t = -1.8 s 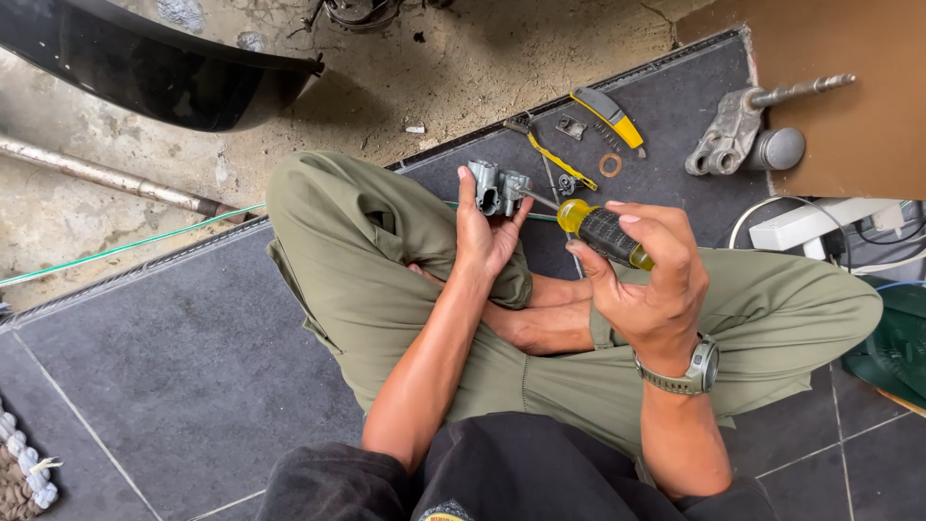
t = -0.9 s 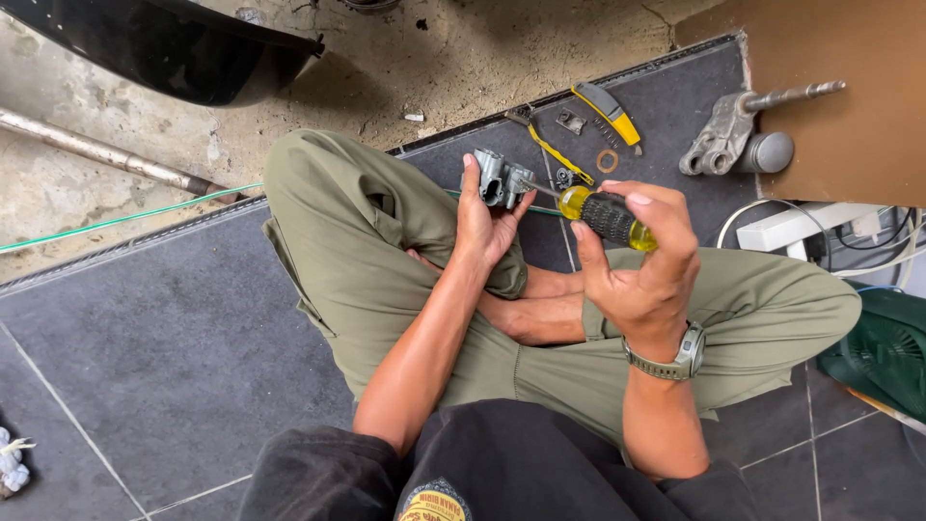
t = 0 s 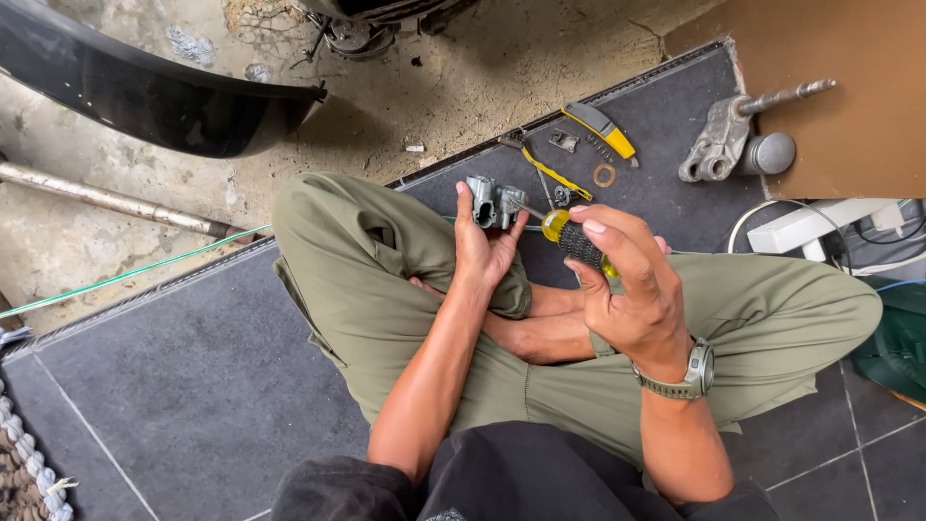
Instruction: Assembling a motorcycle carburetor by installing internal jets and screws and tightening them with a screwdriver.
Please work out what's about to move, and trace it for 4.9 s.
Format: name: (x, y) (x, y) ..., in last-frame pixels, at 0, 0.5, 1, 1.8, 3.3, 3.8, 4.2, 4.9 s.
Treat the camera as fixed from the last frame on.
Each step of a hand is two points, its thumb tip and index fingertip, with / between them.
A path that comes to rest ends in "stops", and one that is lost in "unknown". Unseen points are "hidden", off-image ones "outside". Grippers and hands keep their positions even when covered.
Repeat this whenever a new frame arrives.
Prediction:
yellow and black screwdriver: (566, 232) (722, 162) (680, 155) (661, 152) (683, 159) stops
small metal cover with rod: (563, 195) (563, 195) (563, 195) (563, 195) (629, 158) (589, 153) (583, 165) (585, 163)
left hand: (453, 179)/(492, 186) (452, 182)/(490, 178) (448, 178)/(487, 174) (434, 168)/(481, 169) (441, 180)/(481, 171) (436, 176)/(480, 179) stops
right hand: (568, 255)/(587, 218) (676, 226)/(766, 201) (652, 150)/(637, 126) (607, 199)/(608, 170) (620, 164)/(634, 144) (589, 159)/(594, 147) (579, 174)/(590, 158) (557, 145)/(566, 132)

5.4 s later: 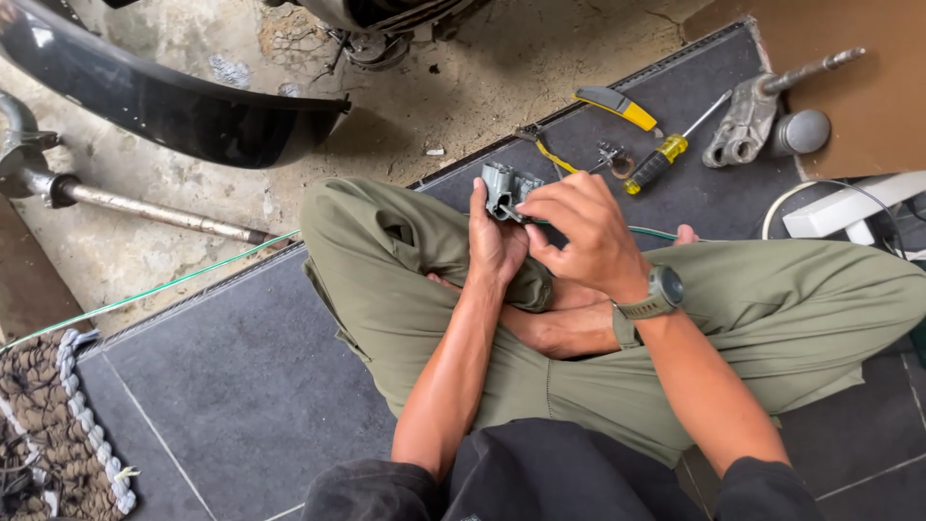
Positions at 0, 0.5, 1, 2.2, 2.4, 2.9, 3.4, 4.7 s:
gray metal carburetor body: (508, 190) (511, 189) (508, 186) (500, 183) (496, 182) (492, 166) stops
left hand: (473, 179)/(506, 176) (475, 177)/(512, 180) (467, 176)/(507, 175) (456, 178)/(479, 151) (451, 179)/(475, 150) (442, 175)/(470, 133) (457, 177)/(480, 136) (453, 179)/(465, 141)
right hand: (528, 223)/(519, 209) (521, 227)/(514, 219) (516, 228)/(509, 220) (514, 228)/(513, 221) (540, 225)/(538, 205) (612, 146)/(623, 131) (635, 130)/(636, 117) (591, 200)/(595, 185)

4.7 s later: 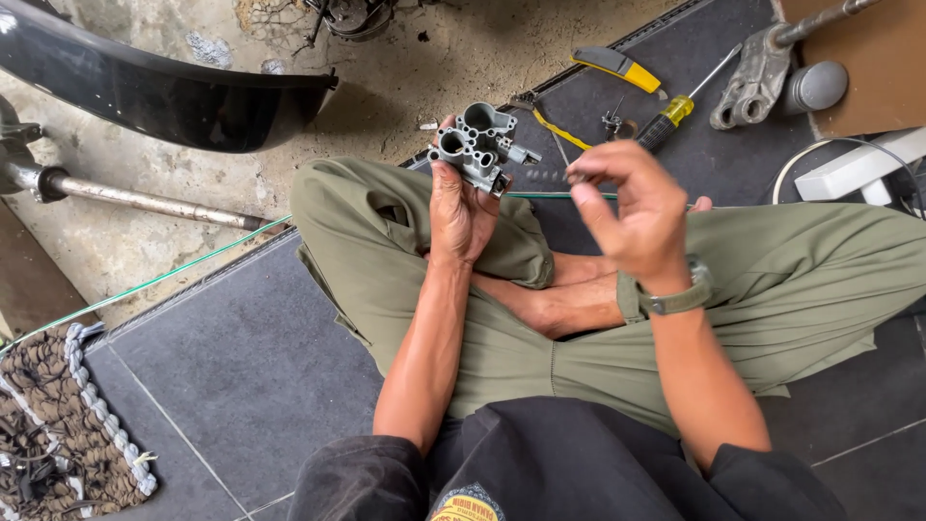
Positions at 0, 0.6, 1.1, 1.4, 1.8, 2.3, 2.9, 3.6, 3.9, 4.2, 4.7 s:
thin coil spring: (547, 175) (519, 191) (524, 187) (530, 180) (629, 105) hidden hidden (536, 138) (518, 166) stops
small metal cover with rod: (613, 122) (613, 122) (613, 122) (613, 122) (613, 122) (613, 122) (622, 118) (556, 172) (538, 177) (547, 180) (546, 181)
left hand: (433, 161)/(446, 118) (433, 163)/(442, 120) (475, 175)/(445, 130) (488, 179)/(448, 136) (481, 174)/(440, 135) (487, 172)/(465, 134) (486, 171)/(449, 131) (481, 170)/(447, 135) (483, 171)/(447, 134) (488, 169)/(445, 128) (507, 174)/(446, 127)
right hand: (575, 178)/(578, 162) (531, 203)/(533, 188) (539, 198)/(542, 186) (543, 197)/(552, 187) (640, 118)/(652, 103) (659, 106)/(660, 67) (608, 120)/(622, 108) (539, 173)/(538, 162) (528, 192)/(520, 186) (533, 195)/(524, 188) (538, 198)/(527, 187)

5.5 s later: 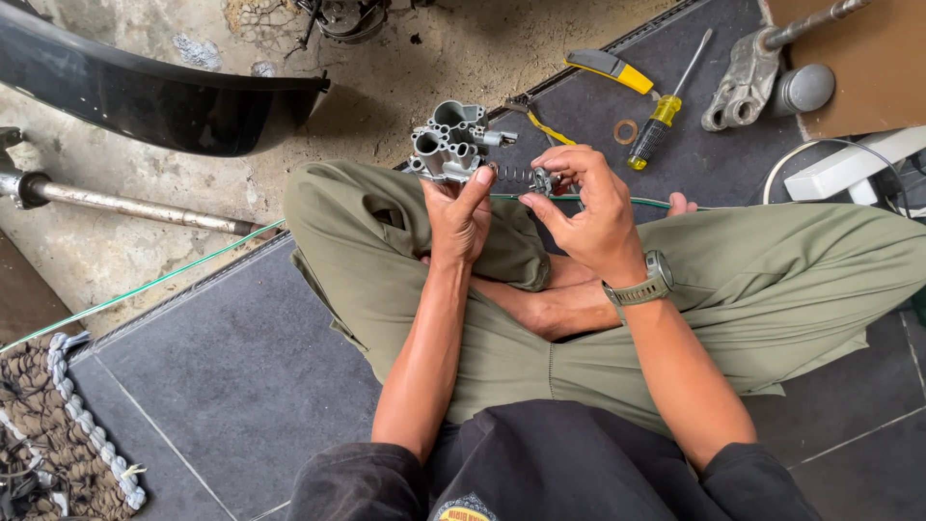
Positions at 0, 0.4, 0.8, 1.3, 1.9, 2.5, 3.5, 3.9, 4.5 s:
gray metal carburetor body: (450, 140) (451, 144) (443, 147) (442, 148) (452, 150) (461, 148) (474, 150) (469, 148) (466, 149)
small metal cover with rod: (541, 181) (536, 177) (532, 172) (531, 167) (546, 161) (545, 172) stops
left hand: (492, 177)/(438, 142) (496, 173)/(430, 139) (490, 170)/(420, 141) (487, 170)/(412, 143) (490, 176)/(424, 140) (501, 177)/(434, 138) (508, 185)/(448, 142) (487, 175)/(446, 141) (486, 174)/(441, 138)
right hand: (523, 191)/(550, 164) (524, 187)/(547, 165) (519, 183)/(544, 162) (518, 176)/(539, 161) (542, 165)/(557, 156) (539, 170)/(531, 150) (514, 187)/(520, 165) (520, 179)/(522, 162) (530, 169)/(525, 159)

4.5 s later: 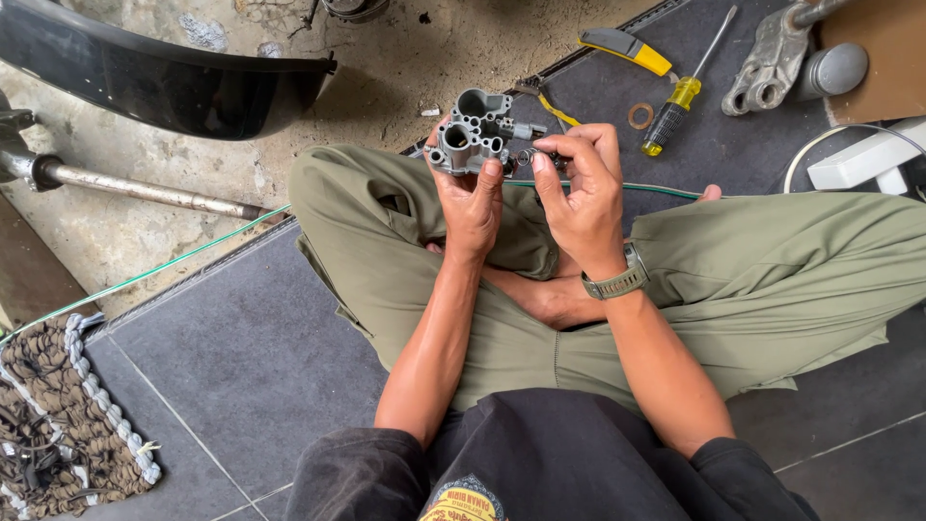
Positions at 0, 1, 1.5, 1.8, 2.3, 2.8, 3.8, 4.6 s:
left hand: (493, 159)/(447, 119) (496, 161)/(435, 126) stops
right hand: (539, 155)/(534, 144) (530, 159)/(525, 150) (534, 157)/(531, 149) (535, 155)/(537, 147) (537, 157)/(541, 145) (536, 162)/(538, 146) (527, 162)/(546, 152) (534, 184)/(544, 143)

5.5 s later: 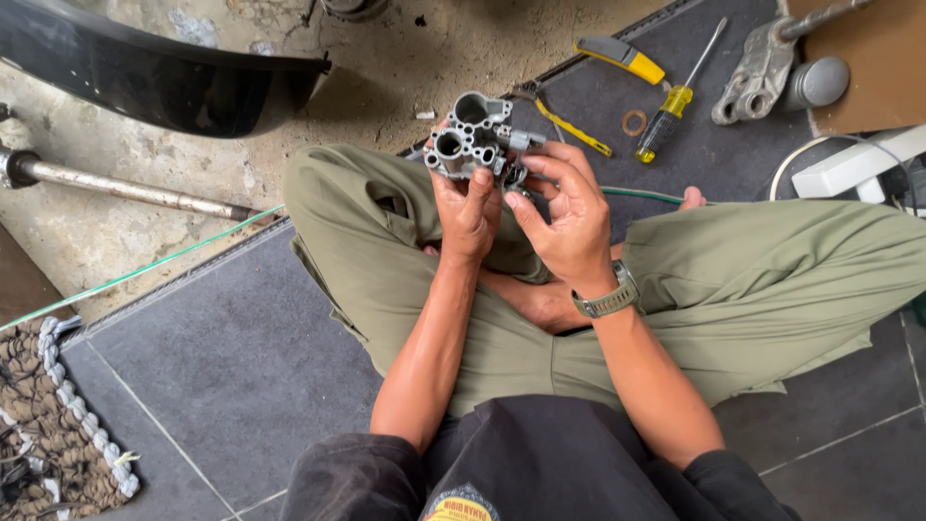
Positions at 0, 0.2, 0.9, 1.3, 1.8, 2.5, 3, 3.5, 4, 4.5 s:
gray metal carburetor body: (472, 137) (470, 133) (484, 140) (494, 146) (504, 160) (514, 179) stops
small metal cover with rod: (517, 177) (512, 173) (524, 171) (541, 154) (556, 165) (544, 170) (539, 179) (542, 188) stops
left hand: (481, 168)/(445, 122) (476, 165)/(445, 125) (486, 160)/(464, 152) (514, 172)/(465, 113) (540, 190)/(478, 134) (546, 198)/(507, 137) (548, 204)/(530, 157) (550, 208)/(536, 169) (549, 207)/(530, 175) (549, 204)/(534, 178)
right hand: (505, 190)/(523, 155) (501, 188)/(517, 151) (514, 187)/(538, 141) (537, 175)/(555, 138) (550, 179)/(560, 148) (537, 187)/(538, 157) (546, 188)/(533, 168) (549, 195)/(534, 182) stops

